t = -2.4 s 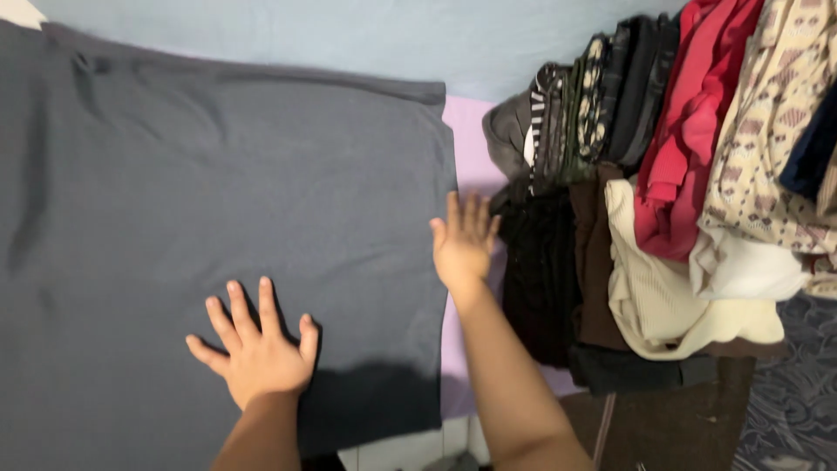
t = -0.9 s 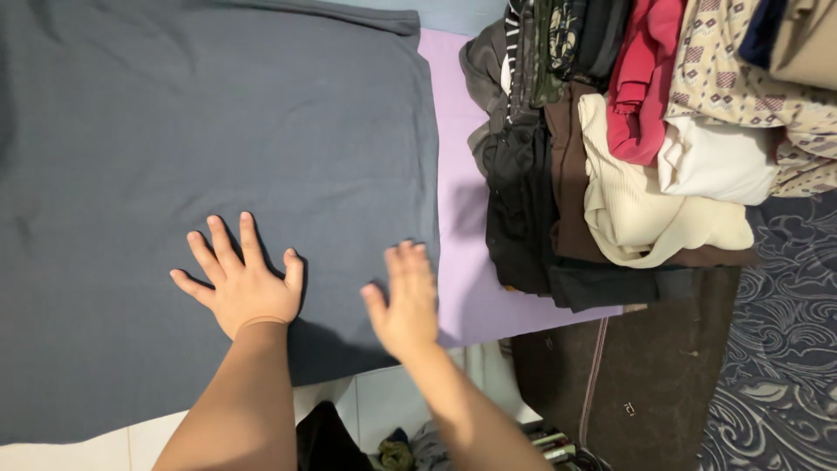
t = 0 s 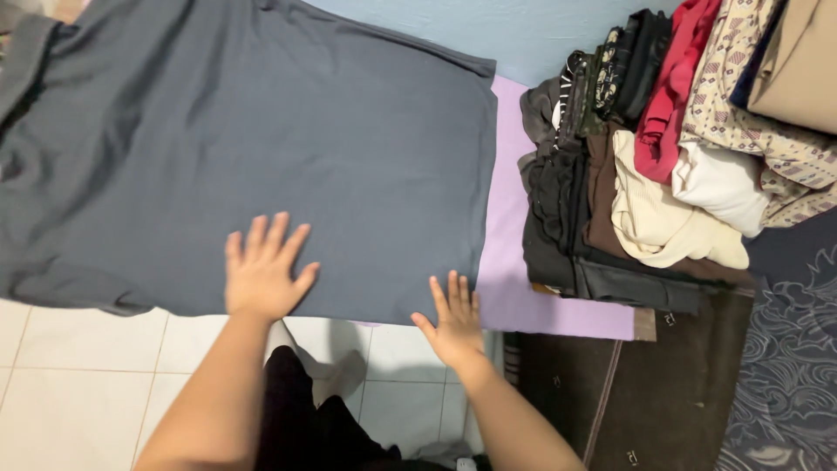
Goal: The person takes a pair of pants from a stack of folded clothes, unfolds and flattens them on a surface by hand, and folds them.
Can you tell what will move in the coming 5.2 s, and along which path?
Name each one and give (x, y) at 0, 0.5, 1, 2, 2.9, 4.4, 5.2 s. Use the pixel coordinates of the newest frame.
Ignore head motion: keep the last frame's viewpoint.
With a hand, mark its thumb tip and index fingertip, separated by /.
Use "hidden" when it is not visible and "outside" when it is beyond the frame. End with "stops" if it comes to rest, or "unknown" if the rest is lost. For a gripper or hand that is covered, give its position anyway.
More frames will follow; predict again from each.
dark gray collared shirt: (249, 164) (249, 164) (272, 166) (278, 164) (274, 147) (301, 157) (313, 147)
left hand: (313, 267)/(300, 225) (187, 301)/(160, 317) (238, 302)/(244, 305) (50, 293)/(79, 283) (139, 156)/(139, 153) (118, 201)/(81, 188) outside
right hand: (415, 317)/(436, 278) (443, 326)/(455, 316) (429, 315)/(425, 325) (461, 292)/(458, 296) (455, 214)/(452, 209) (403, 209)/(419, 190) (253, 224)/(255, 210)

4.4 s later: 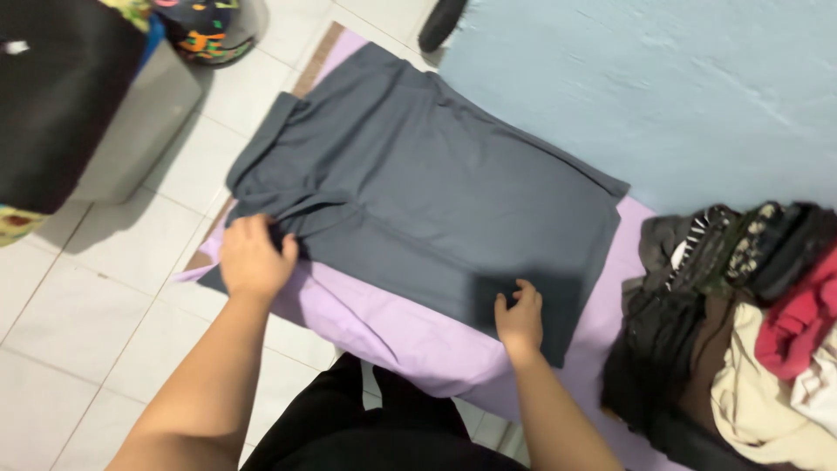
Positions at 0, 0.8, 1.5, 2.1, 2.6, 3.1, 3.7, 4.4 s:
dark gray collared shirt: (418, 209) (426, 214) (428, 215) (419, 228) (419, 199) (422, 194) (431, 194) (428, 185)
left hand: (291, 238)/(270, 221) (195, 275)/(194, 276) (167, 322)/(165, 317) (273, 253)/(288, 253) (313, 266)/(315, 265) (287, 229)/(269, 199) (283, 174)/(269, 166) (312, 227)/(284, 203)
right hand: (500, 296)/(519, 282) (380, 284)/(383, 271) (361, 314)/(366, 306) (308, 309)/(303, 290) (434, 159)/(443, 171) (427, 207)/(434, 195) (347, 212)/(363, 203) (353, 165)/(369, 150)

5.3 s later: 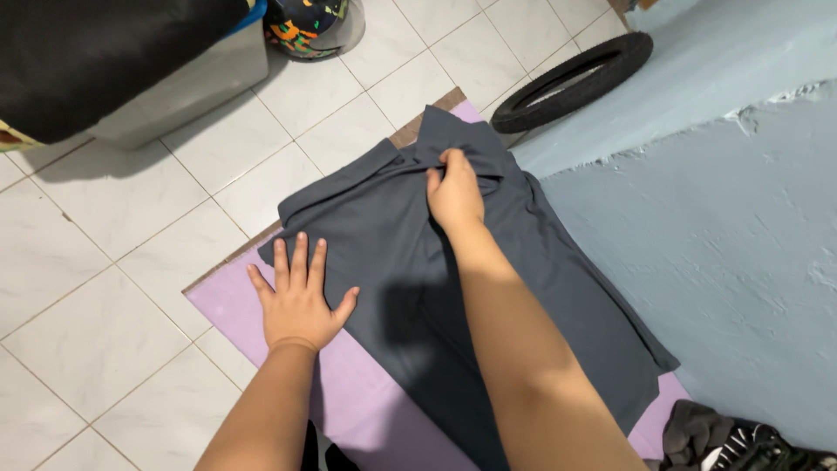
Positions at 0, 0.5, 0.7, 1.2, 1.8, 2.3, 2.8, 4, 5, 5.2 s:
dark gray collared shirt: (464, 288) (465, 274) (471, 278) (465, 289) (477, 293) (481, 297) (490, 299) (473, 298) stops
left hand: (356, 292)/(320, 240) (358, 294)/(318, 239) (358, 294)/(317, 240) (352, 291)/(327, 243) (351, 261)/(329, 228) (350, 222)/(322, 202) (356, 194)/(343, 177) (274, 238)/(273, 234) (386, 357)/(362, 272) (378, 348)/(351, 267)
right hand: (433, 166)/(444, 153) (404, 282)/(423, 277) (415, 272)/(429, 272) (435, 319)/(447, 311) (516, 429)/(532, 424) (519, 431)/(533, 426) (522, 431)/(537, 427) (346, 354)/(342, 305) (477, 367)/(486, 369) (483, 371)/(496, 373)

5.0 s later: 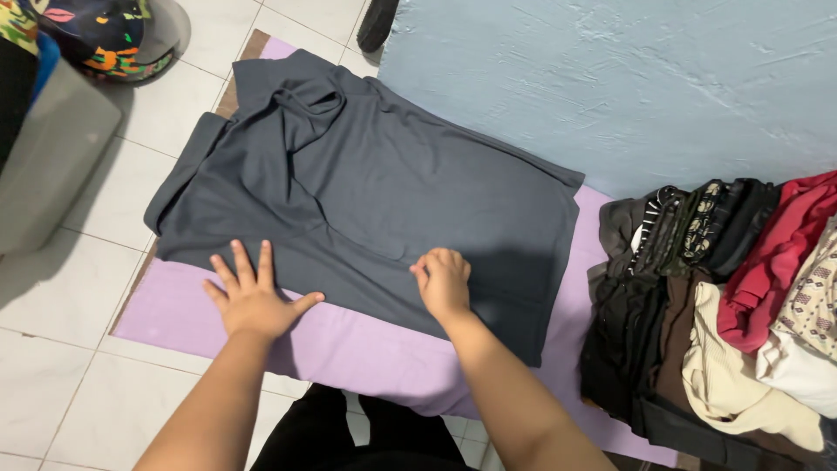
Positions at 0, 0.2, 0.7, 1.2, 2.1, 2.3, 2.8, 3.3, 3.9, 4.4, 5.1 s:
dark gray collared shirt: (366, 209) (369, 210) (371, 208) (374, 202) (389, 214) (389, 214) (389, 214) (389, 214) (381, 196) (369, 204) (384, 208)
left hand: (323, 298)/(263, 241) (313, 295)/(254, 242) (302, 293)/(229, 238) (405, 317)/(392, 261) (451, 336)/(428, 264) (450, 338)/(428, 270) (354, 299)/(320, 255) (227, 241)/(199, 204) (165, 229)/(158, 214) (211, 234)/(210, 229) (313, 238)/(315, 250)
right hand: (413, 269)/(420, 266) (417, 269)/(428, 264) (450, 277)/(467, 261) (518, 302)/(526, 298) (507, 357)/(525, 322) (513, 348)/(529, 316) (483, 284)/(498, 252) (349, 197)/(354, 172) (260, 147)/(259, 122) (327, 109)/(336, 95) (511, 298)/(503, 282)

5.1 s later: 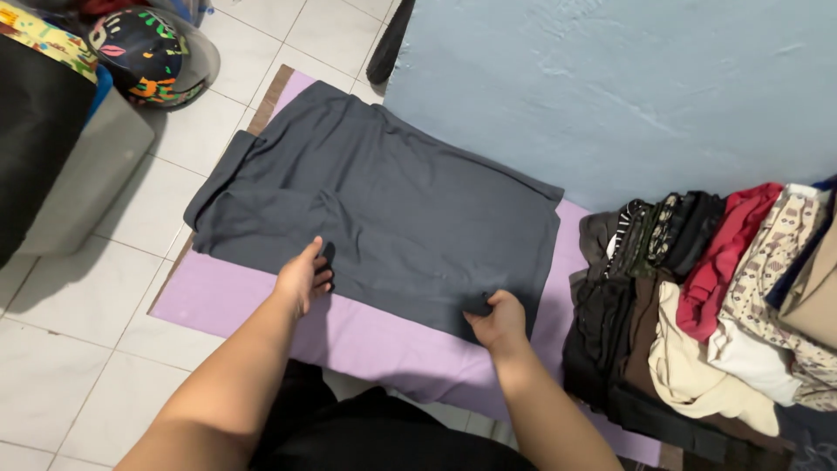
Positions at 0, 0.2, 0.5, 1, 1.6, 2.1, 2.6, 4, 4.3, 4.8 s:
left hand: (316, 240)/(317, 253) (307, 233)/(306, 241) (279, 214)/(278, 231) (240, 231)/(241, 232) (236, 226)/(242, 235) (229, 228)/(241, 236) (223, 232)/(235, 234) (238, 234)/(239, 243) (254, 235)/(249, 248) (245, 240)/(244, 251)
right hand: (490, 298)/(484, 285) (501, 281)/(492, 271) (519, 265)/(499, 254) (523, 276)/(518, 278) (367, 221)/(377, 215) (340, 226)/(360, 226) (331, 231)/(354, 228) (472, 301)/(499, 292) (470, 310)/(499, 321) (482, 311)/(486, 316)

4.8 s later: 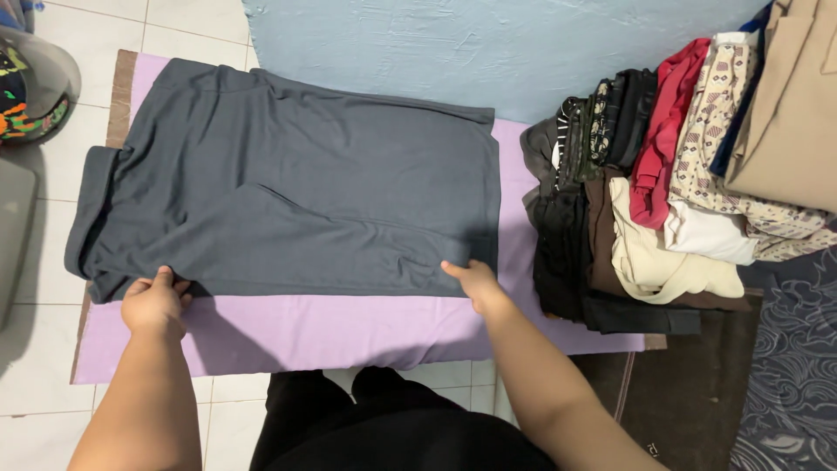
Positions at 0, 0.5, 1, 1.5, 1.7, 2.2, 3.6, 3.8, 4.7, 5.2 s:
dark gray collared shirt: (290, 186) (291, 190) (303, 199) (303, 199) (303, 199) (308, 201) (275, 188) stops
left hand: (163, 268)/(167, 280) (171, 279)/(172, 286) (225, 296)/(200, 272) (167, 289)/(131, 284) (177, 289)/(145, 263) (150, 302)/(143, 288) (365, 224)/(338, 198) stops
right hand: (444, 262)/(450, 265) (467, 265)/(476, 258) (453, 299)/(452, 269) (449, 316)/(442, 278) (447, 312)/(442, 274) (437, 302)/(441, 269) (431, 244)/(439, 242) (416, 164)/(421, 160) (380, 176)/(382, 167) (300, 149)/(309, 111)

